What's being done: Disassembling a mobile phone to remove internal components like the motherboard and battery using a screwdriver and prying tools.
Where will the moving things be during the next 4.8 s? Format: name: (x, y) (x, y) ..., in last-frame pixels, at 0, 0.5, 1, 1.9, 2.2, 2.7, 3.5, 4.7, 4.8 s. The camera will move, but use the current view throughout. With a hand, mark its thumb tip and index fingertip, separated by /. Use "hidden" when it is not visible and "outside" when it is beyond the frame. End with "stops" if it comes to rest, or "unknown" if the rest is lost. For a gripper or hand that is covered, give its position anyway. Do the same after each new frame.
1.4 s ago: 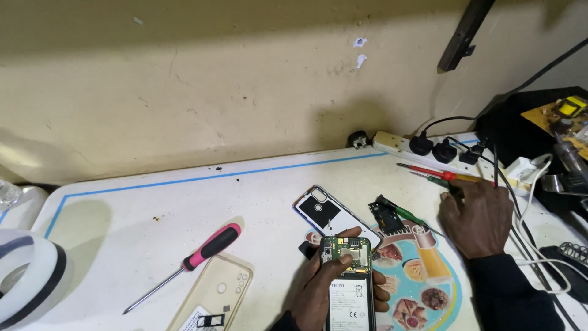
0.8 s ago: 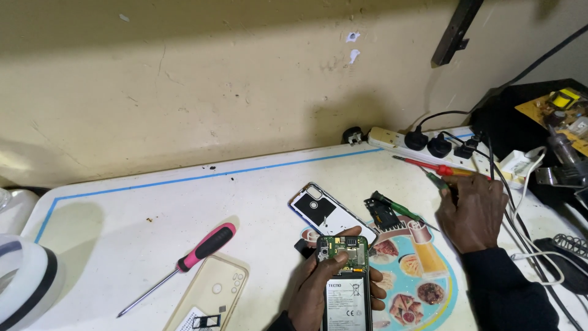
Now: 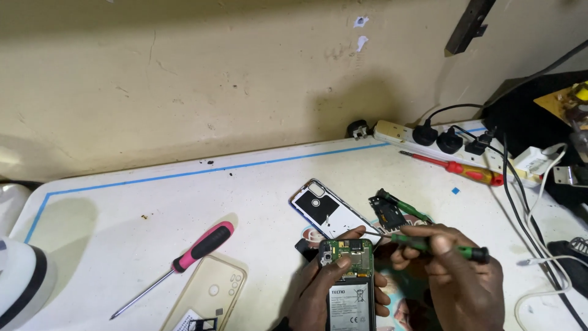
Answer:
green screwdriver with black cap: (425, 245) (433, 250) (427, 255) (420, 257) (419, 257) (417, 256) (418, 261) (399, 262) (414, 259)
left hand: (347, 256)/(363, 232) (346, 253)/(364, 232) (346, 254)/(364, 232) (346, 251)/(365, 231) (346, 251)/(364, 231) (348, 253)/(365, 232) (349, 256)/(363, 242) (362, 265)/(368, 248) (357, 281)/(358, 260)
right hand: (428, 243)/(409, 231) (417, 248)/(412, 241) (404, 254)/(412, 247) (398, 254)/(406, 247) (397, 255)/(404, 248) (396, 254)/(405, 247) (393, 256)/(397, 242) (378, 263)/(388, 253) (381, 258)/(404, 251)

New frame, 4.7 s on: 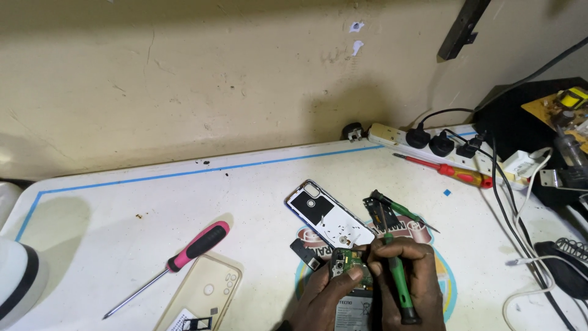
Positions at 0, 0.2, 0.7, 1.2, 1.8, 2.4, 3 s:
green screwdriver with black cap: (394, 263) (409, 260) (401, 249) (395, 252) (426, 238) (390, 249) (396, 245)
left hand: (357, 266)/(364, 249) (352, 282)/(354, 261) (341, 253)/(360, 234) (325, 245)/(362, 236) (316, 243)/(368, 239) (316, 242)/(339, 241) (343, 268)/(356, 241)
right hand: (374, 265)/(383, 254) (376, 259)/(399, 252) (368, 260)/(380, 239) (365, 270)/(374, 242) (396, 250)/(400, 223) (352, 270)/(371, 233) (356, 264)/(376, 230)

